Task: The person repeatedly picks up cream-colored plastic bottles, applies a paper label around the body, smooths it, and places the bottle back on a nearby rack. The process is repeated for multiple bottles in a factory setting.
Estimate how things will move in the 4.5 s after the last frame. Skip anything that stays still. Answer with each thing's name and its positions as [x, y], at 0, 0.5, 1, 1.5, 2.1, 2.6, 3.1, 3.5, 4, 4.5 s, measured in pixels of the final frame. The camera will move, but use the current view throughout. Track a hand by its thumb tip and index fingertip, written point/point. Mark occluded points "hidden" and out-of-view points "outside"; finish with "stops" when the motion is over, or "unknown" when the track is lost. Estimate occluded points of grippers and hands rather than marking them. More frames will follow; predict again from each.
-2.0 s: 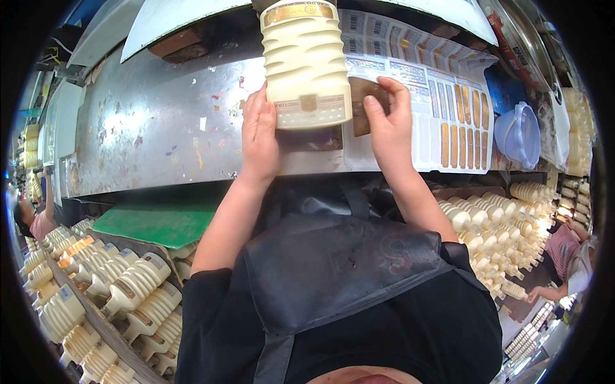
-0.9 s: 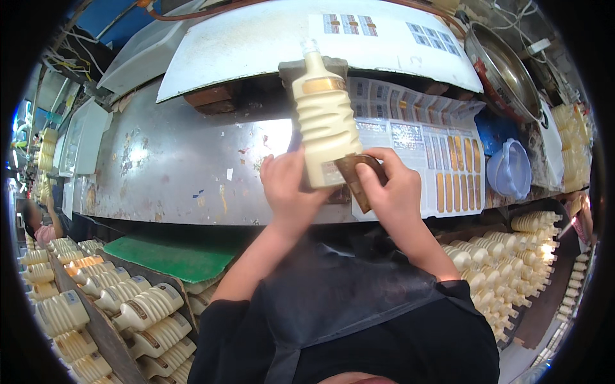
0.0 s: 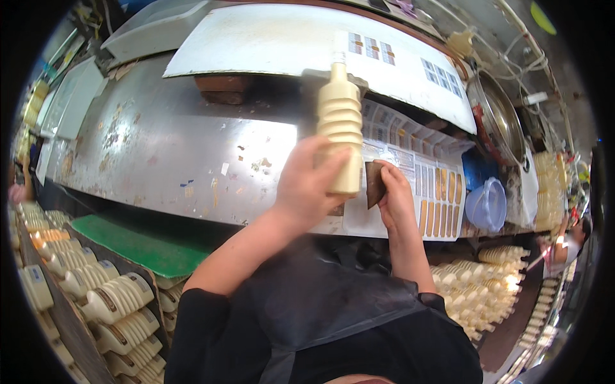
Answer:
cream ribbed bottle: [339, 130] [330, 132] [328, 134] [329, 134] [333, 135] [334, 139] stops
flat brown scraper card: [374, 183] [388, 231] [385, 245] [383, 259] [389, 267] [382, 142] [385, 144] [382, 143] [375, 148] [372, 148]
narrow silver label strip: hidden hidden [364, 169] [376, 211] [383, 226] [336, 96] [342, 106] [342, 107] [338, 109] [336, 106]
left hand: [344, 189]/[339, 147] [310, 184]/[331, 150] [310, 183]/[314, 145] [322, 186]/[304, 134] [331, 128]/[312, 105] [334, 123]/[306, 95] [317, 94]/[318, 93] [320, 95]/[316, 93] [314, 92]/[313, 95] [323, 93]/[312, 94]
right hand: [382, 169]/[373, 164] [391, 195]/[391, 192] [379, 201]/[376, 179] [387, 230]/[382, 246] [392, 238]/[389, 244] [360, 95]/[359, 102] [370, 108]/[368, 113] [365, 106]/[366, 112] [360, 107]/[363, 112] [357, 107]/[361, 114]

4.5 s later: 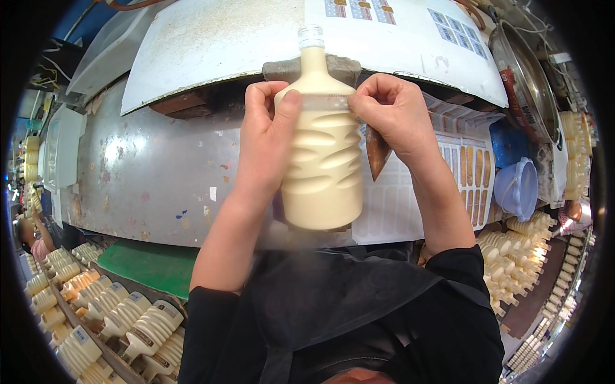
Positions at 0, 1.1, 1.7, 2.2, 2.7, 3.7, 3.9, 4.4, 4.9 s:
flat brown scraper card: [376, 152] [365, 161] [375, 150] [367, 159] [366, 159] [368, 189] [376, 180] [368, 153] [370, 153]
left hand: [295, 91]/[286, 88] [312, 95]/[290, 85] [288, 92]/[289, 85] [265, 94]/[293, 88] [271, 97]/[295, 89] [302, 127]/[293, 100] [315, 132]/[296, 98] [334, 135]/[295, 95] [339, 135]/[290, 96]
right hand: [349, 97]/[356, 105] [336, 97]/[340, 91] [350, 86]/[338, 85] [348, 89]/[336, 85] [340, 92]/[335, 88] [369, 126]/[357, 101] [368, 123]/[355, 105] [322, 100]/[350, 82] [321, 100]/[353, 82]

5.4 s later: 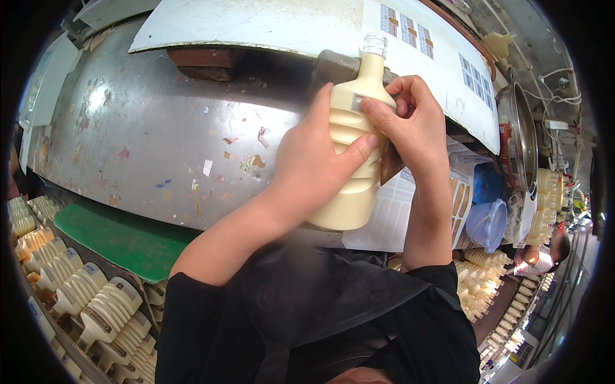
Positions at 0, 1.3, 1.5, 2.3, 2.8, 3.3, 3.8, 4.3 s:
cream ribbed bottle: [356, 152] [348, 150] [350, 151] [348, 150] [346, 149] stops
flat brown scraper card: [390, 163] [389, 166] [388, 164] [387, 173] [381, 172] [380, 171] [390, 170] [376, 202]
narrow silver label strip: [367, 105] [361, 105] [359, 105] [359, 107] [355, 106] [355, 105] [349, 102] [338, 100]
left hand: [372, 140]/[328, 89] [342, 97]/[329, 88] [343, 94]/[330, 89] [334, 89]/[330, 82] [338, 91]/[330, 83] [339, 88]/[331, 83] [335, 94]/[323, 77] [335, 126]/[324, 91]
right hand: [366, 104]/[389, 97] [370, 107]/[385, 99] [370, 107]/[385, 99] [392, 108]/[375, 101] [386, 104]/[371, 98] [386, 102]/[371, 99] [396, 107]/[376, 98] [387, 136]/[381, 104]

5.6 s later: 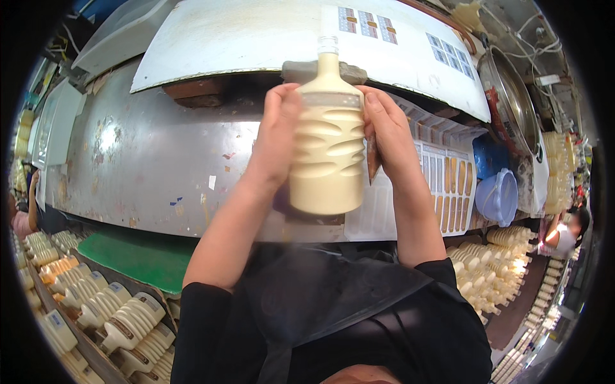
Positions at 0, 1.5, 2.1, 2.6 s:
flat brown scraper card: [372, 158] hidden [352, 70] [367, 76]
left hand: [297, 94]/[302, 90] [289, 89]/[305, 85] [330, 149]/[298, 96] [333, 154]/[285, 101]
right hand: [366, 95]/[352, 94] [323, 128]/[322, 118] [362, 70]/[369, 48] [374, 70]/[385, 52]

